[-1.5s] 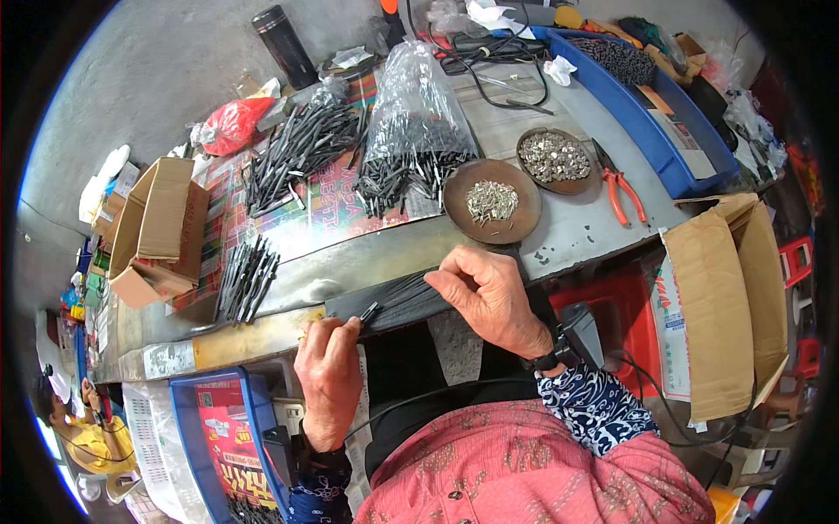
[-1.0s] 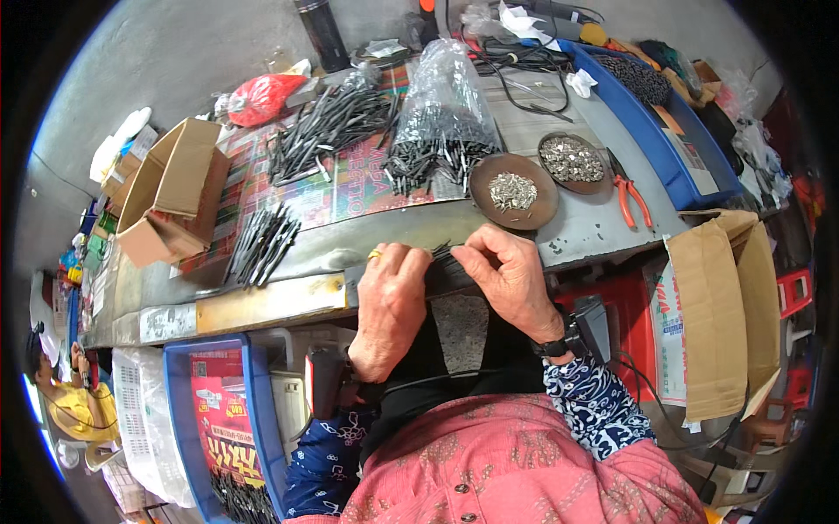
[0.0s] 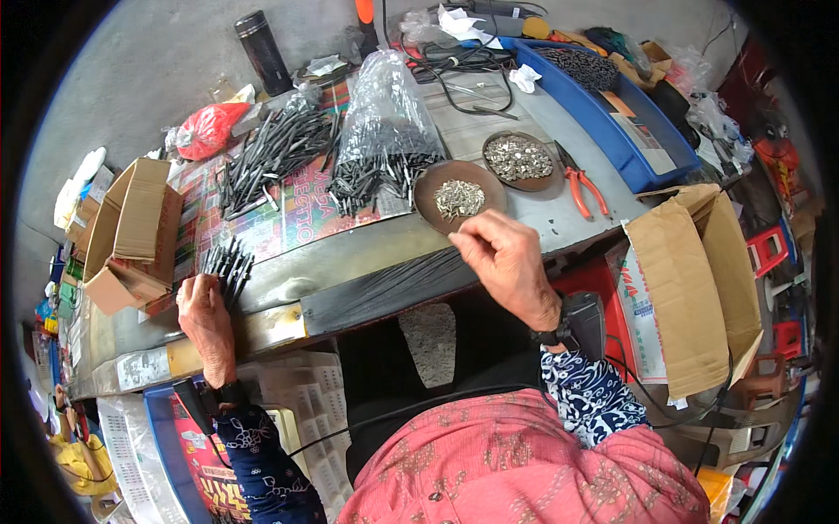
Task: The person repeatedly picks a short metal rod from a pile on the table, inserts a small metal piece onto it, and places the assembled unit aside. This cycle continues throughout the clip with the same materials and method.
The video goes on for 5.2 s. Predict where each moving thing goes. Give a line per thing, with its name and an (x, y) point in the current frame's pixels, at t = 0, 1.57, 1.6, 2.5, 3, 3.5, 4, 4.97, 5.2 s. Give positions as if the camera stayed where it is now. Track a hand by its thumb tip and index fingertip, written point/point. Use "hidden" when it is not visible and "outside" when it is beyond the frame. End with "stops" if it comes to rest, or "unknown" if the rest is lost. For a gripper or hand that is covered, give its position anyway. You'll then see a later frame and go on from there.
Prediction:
black rod with silver end: hidden hidden hidden (354, 288) (377, 303) (397, 330) stops
left hand: (211, 284)/(211, 281) (250, 202)/(249, 197) (252, 201)/(250, 195) (353, 291)/(350, 282) (376, 329)/(384, 322) (402, 349)/(393, 313) (406, 355)/(394, 318) (407, 353)/(398, 314) (408, 352)/(397, 312)
right hand: (456, 238)/(467, 238) (474, 237)/(475, 231) (473, 237)/(475, 231) (432, 291)/(433, 280) (424, 297)/(418, 286) (417, 306)/(403, 297) (418, 310)/(409, 297) (411, 306)/(409, 289) (412, 308)/(414, 302)

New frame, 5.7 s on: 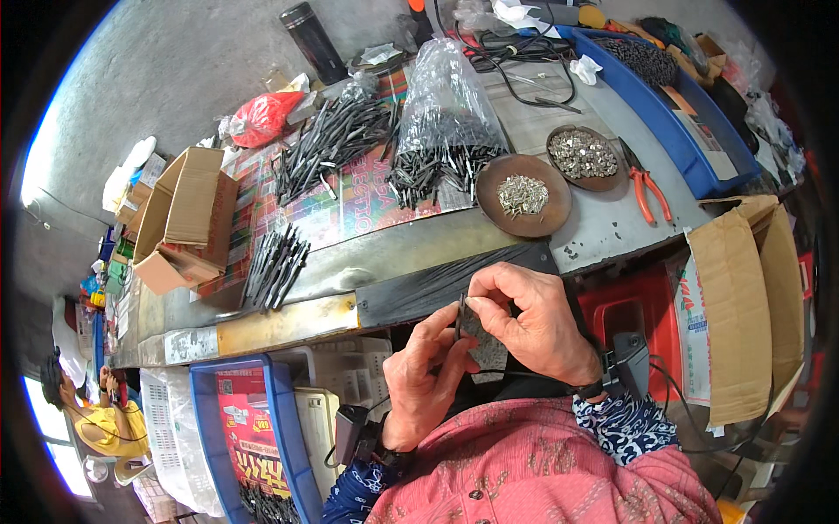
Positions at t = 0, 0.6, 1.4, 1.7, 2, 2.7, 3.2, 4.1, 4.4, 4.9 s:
black rod with silver end: (460, 318) (456, 314) (457, 317) (454, 320) (455, 319) (459, 329) (445, 308) (423, 302) (422, 308) (419, 320)
left hand: (459, 343)/(453, 305) (460, 343)/(454, 304) (457, 345)/(455, 306) (457, 346)/(453, 308) (456, 346)/(453, 308) (459, 350)/(460, 311) (443, 315)/(445, 312) (424, 309)/(420, 316) (422, 319)/(419, 329) (407, 326)/(421, 330)
right hand: (473, 300)/(477, 291) (467, 295)/(471, 296) (470, 300)/(474, 290) (465, 302)/(469, 296) (466, 303)/(470, 294) (465, 306)/(465, 296) (456, 296)/(457, 293) (441, 196)/(445, 195) (440, 199)/(443, 199) (449, 215)/(442, 213)

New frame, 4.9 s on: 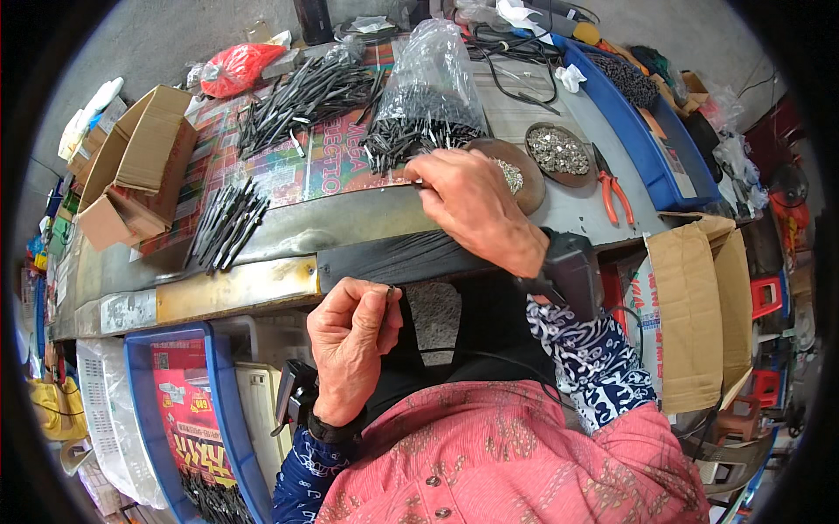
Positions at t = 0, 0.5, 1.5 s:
black rod with silver end: (391, 288) (409, 297) (421, 304)
thin black rod with metal tip: (404, 185) (427, 264) (426, 290)
left hand: (379, 293)/(391, 299) (403, 300)/(402, 309) (415, 310)/(415, 312)
right hand: (427, 185)/(420, 182) (430, 272)/(434, 260) (423, 279)/(429, 264)

